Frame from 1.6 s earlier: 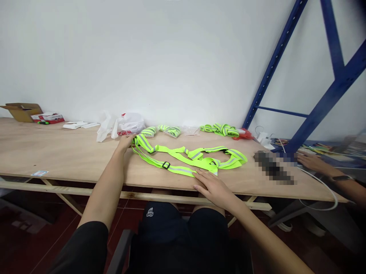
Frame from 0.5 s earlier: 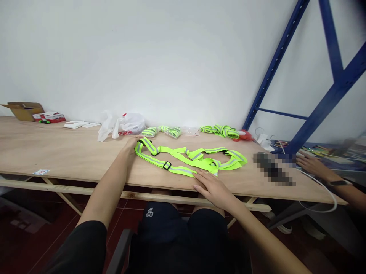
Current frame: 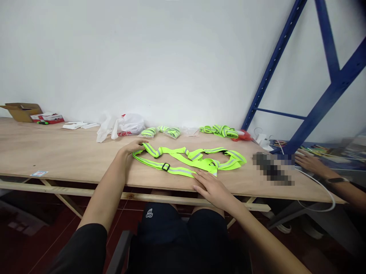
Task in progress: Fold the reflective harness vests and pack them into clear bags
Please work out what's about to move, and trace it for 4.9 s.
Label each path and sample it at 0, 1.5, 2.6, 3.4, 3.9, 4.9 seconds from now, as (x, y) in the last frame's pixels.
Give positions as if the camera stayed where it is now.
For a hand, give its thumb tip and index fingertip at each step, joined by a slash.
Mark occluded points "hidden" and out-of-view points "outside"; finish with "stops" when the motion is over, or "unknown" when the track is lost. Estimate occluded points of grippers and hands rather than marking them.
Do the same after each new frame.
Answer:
neon yellow reflective harness vest: (192, 161) (190, 161) (189, 161) (190, 158) (189, 157) (183, 156)
left hand: (147, 149)/(150, 143) (141, 138)/(141, 138) (142, 145)/(144, 141) (144, 154)/(147, 147) (142, 153)/(140, 155) (153, 154)/(148, 151)
right hand: (193, 186)/(191, 174) (193, 186)/(192, 174) (193, 186)/(191, 174) (171, 163)/(171, 153) (178, 157)/(179, 151) (180, 153)/(181, 152)

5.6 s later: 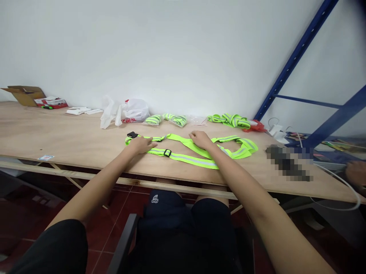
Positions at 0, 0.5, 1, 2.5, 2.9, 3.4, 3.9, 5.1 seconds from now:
neon yellow reflective harness vest: (190, 145) (191, 145) (202, 145) (202, 145) (202, 145) (202, 145) (199, 144) (197, 139)
left hand: (157, 144)/(151, 140) (157, 144)/(152, 138) (153, 143)/(149, 139) (195, 138)/(188, 141) (196, 145)/(191, 144) (195, 153)/(193, 147) (196, 152)/(196, 145) (193, 143)/(191, 144)
right hand: (191, 134)/(190, 137) (205, 137)/(203, 138) (218, 139)/(217, 141) (218, 142)/(214, 142) (218, 144)/(215, 139) (220, 143)/(218, 140) (205, 138)/(197, 133) (222, 130)/(217, 125)

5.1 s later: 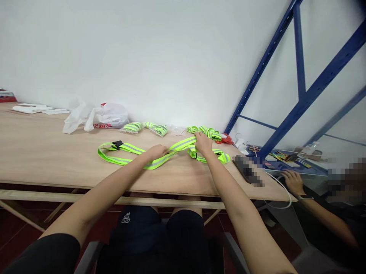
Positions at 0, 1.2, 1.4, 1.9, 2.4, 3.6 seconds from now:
neon yellow reflective harness vest: (176, 148) (177, 110) (173, 109) (169, 122) (166, 126) (172, 153)
left hand: (171, 153)/(170, 153) (135, 52)/(132, 58) (130, 58)/(126, 62) (127, 82)/(127, 89) (110, 79)/(101, 79) (131, 185)/(139, 174)
right hand: (198, 141)/(194, 136) (219, 105)/(217, 104) (215, 119)/(216, 107) (227, 125)/(229, 124) (237, 116)/(231, 122) (208, 151)/(208, 152)

